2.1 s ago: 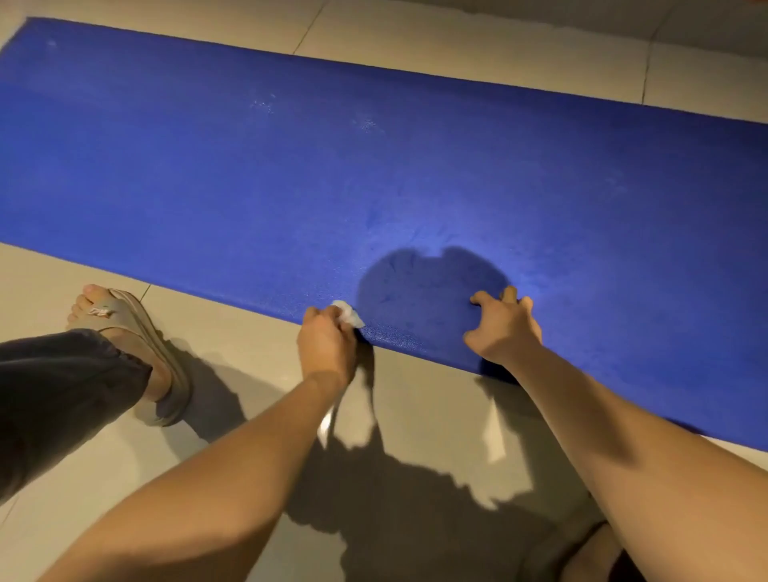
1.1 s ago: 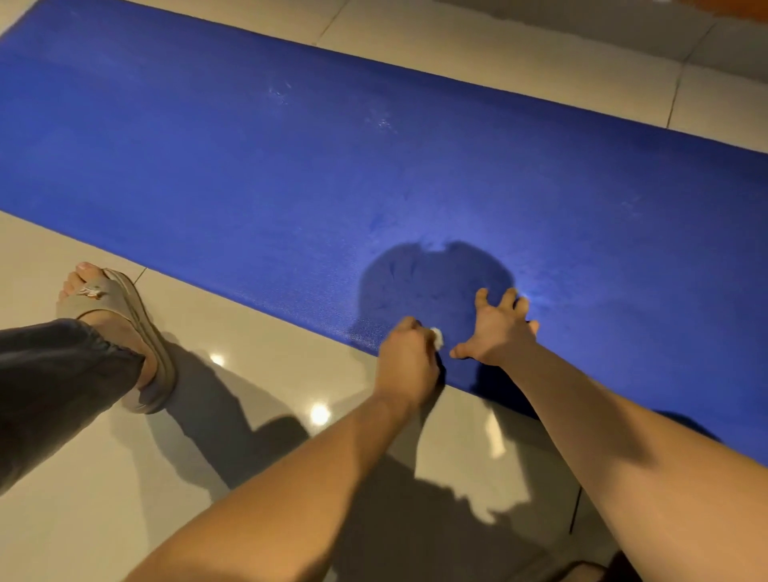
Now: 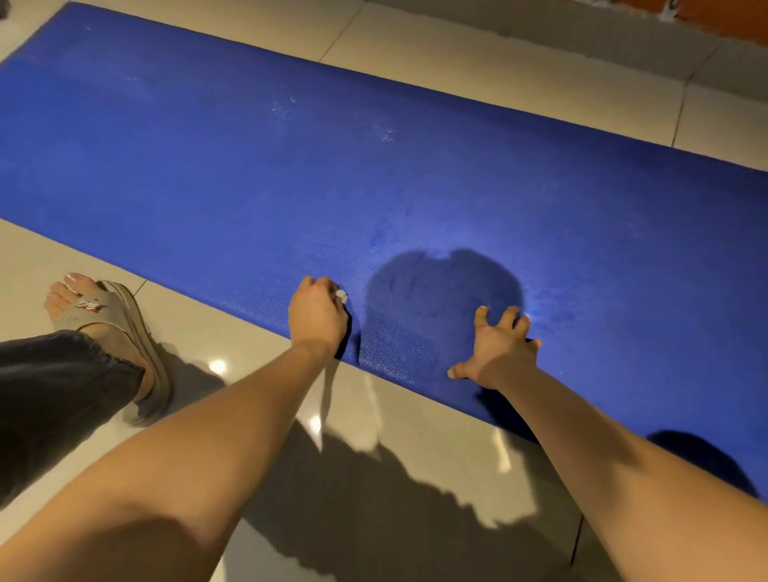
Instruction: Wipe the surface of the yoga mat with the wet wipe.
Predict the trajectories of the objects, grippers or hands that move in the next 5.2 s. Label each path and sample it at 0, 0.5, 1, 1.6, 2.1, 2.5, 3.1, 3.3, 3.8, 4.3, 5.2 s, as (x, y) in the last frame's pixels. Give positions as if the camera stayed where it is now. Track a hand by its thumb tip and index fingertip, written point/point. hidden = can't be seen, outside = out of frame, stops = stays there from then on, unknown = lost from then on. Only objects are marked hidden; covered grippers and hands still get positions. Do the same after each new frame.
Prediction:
crumpled white wet wipe: (341, 296) (418, 322) (429, 317) (383, 282) (356, 265) (445, 297) (395, 258) (456, 290) (384, 238) (368, 255) (381, 223)
left hand: (330, 297)/(335, 297) (400, 334)/(411, 335) (413, 327)/(426, 328) (376, 287)/(386, 292) (344, 271)/(354, 270) (433, 304)/(447, 308) (388, 264)/(394, 272) (439, 297)/(454, 300) (384, 234)/(381, 245) (367, 254)/(363, 269) (374, 227)/(373, 241)
right hand: (445, 374)/(485, 306) (460, 332)/(500, 270) (461, 341)/(495, 258) (461, 342)/(494, 259) (460, 342)/(495, 259) (459, 342)/(494, 259) (458, 340)/(494, 257) (459, 339)/(495, 257) (458, 340)/(494, 257) (458, 340)/(496, 255) (469, 297)/(501, 222)

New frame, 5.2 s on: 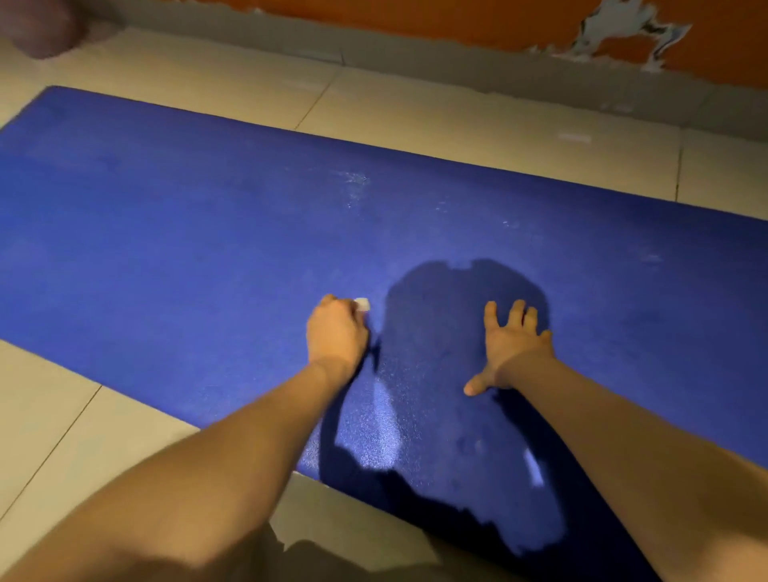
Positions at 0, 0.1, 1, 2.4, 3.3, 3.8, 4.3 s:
crumpled white wet wipe: (361, 306) (425, 326) (432, 314) (432, 278) (402, 261) (481, 285) (459, 288)
left hand: (353, 312)/(353, 326) (412, 336)/(413, 350) (414, 327)/(423, 330) (416, 294)/(421, 299) (390, 272)/(395, 281) (474, 293)/(471, 304) (415, 372)/(387, 303)
right hand: (465, 390)/(494, 298) (464, 391)/(494, 297) (460, 389)/(495, 296) (458, 388)/(494, 294) (460, 387)/(496, 294) (461, 385)/(498, 293) (469, 306)/(467, 289)

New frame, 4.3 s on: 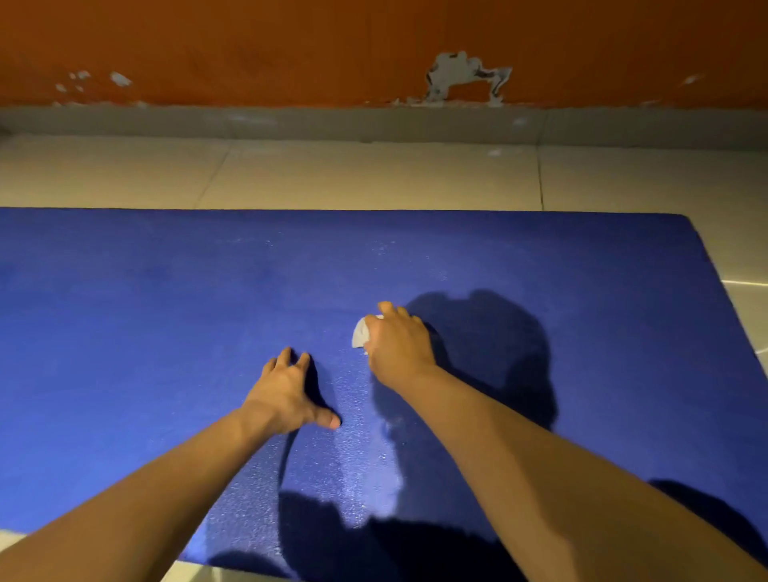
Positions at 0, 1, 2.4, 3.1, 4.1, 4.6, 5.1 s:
crumpled white wet wipe: (362, 332) (361, 344) (379, 367) (379, 364) (465, 400) (383, 398) (389, 401)
left hand: (337, 425)/(303, 360) (337, 435)/(304, 349) (330, 433)/(306, 345) (325, 433)/(307, 347) (387, 511)/(317, 410) (391, 509)/(318, 409) (393, 505)/(317, 408)
right hand: (374, 347)/(370, 331) (382, 353)/(375, 351) (399, 388)/(385, 369) (398, 362)/(394, 367) (471, 391)/(483, 400) (392, 384)/(403, 392) (403, 391)/(402, 394)

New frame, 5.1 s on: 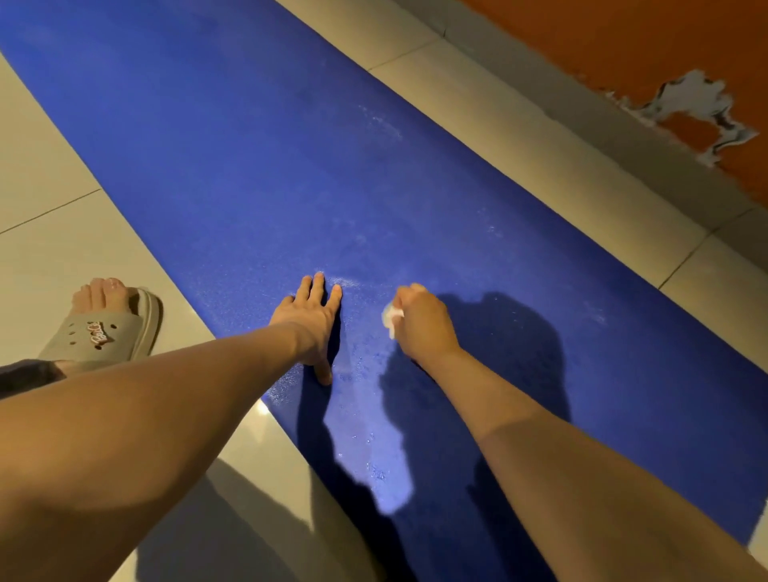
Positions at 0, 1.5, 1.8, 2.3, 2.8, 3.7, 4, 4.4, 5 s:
crumpled white wet wipe: (391, 317) (395, 358) (361, 339) (383, 378) (407, 417) (422, 458) (341, 378) (369, 424) (306, 358)
left hand: (334, 384)/(337, 278) (335, 383)/(328, 282) (330, 413)/(275, 353) (332, 449)/(277, 351) stops
right hand: (407, 320)/(404, 320) (407, 354)/(407, 364) (382, 339)/(378, 349) (405, 374)/(396, 389) (418, 411)/(421, 421) (431, 452)/(436, 470) (356, 367)/(353, 369) (375, 414)/(388, 423) (317, 346)/(323, 354)

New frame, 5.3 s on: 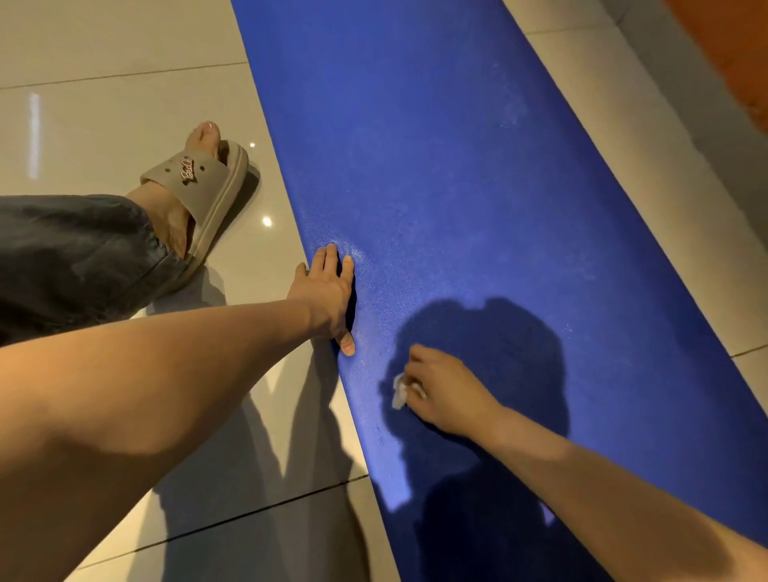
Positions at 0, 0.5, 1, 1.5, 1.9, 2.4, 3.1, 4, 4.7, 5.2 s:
crumpled white wet wipe: (402, 390) (360, 272) (400, 402) (382, 346) (369, 305) (392, 370) (338, 283) (339, 337) (366, 392) (360, 387)
left hand: (357, 354)/(345, 251) (355, 351)/(347, 252) (356, 353)/(344, 262) (416, 400)/(415, 402) (357, 306)/(356, 306) (376, 371)/(389, 373) (321, 285)/(335, 286) (335, 340)/(343, 345) (361, 394)/(372, 402) (351, 391)/(364, 396)
right hand: (413, 385)/(419, 402) (369, 266)/(369, 271) (413, 397)/(417, 407) (446, 460)/(479, 425) (432, 459)/(470, 363) stops

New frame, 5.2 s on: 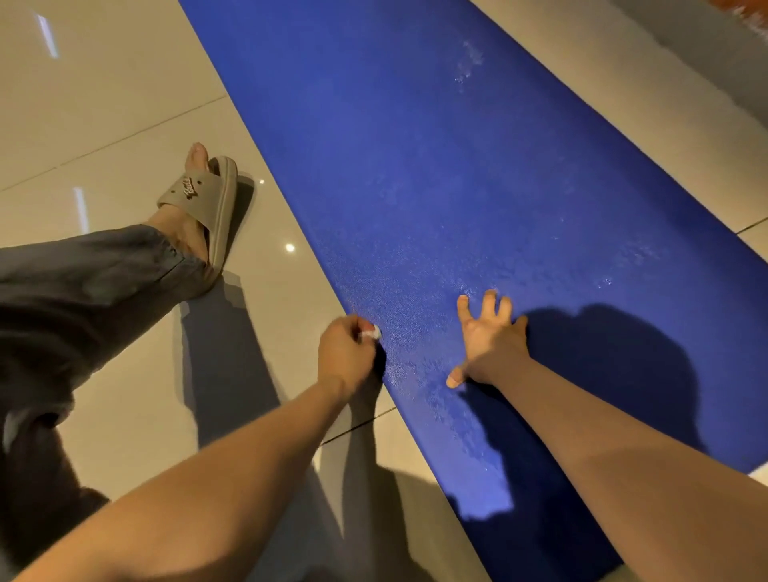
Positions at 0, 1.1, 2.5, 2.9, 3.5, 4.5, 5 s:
crumpled white wet wipe: (371, 334) (401, 332) (382, 357) (423, 411) (410, 379) (433, 367) hidden
left hand: (365, 339)/(376, 340) (382, 335)/(402, 338) (383, 352)/(375, 358) (413, 413)/(419, 425) (409, 375)/(402, 375) (429, 372)/(420, 375) (466, 394)/(463, 389)
right hand: (444, 384)/(465, 293) (453, 376)/(486, 309) (483, 455)/(484, 378) (497, 457)/(485, 382) (535, 438)/(542, 351) (533, 449)/(540, 353) (531, 450)/(541, 353)

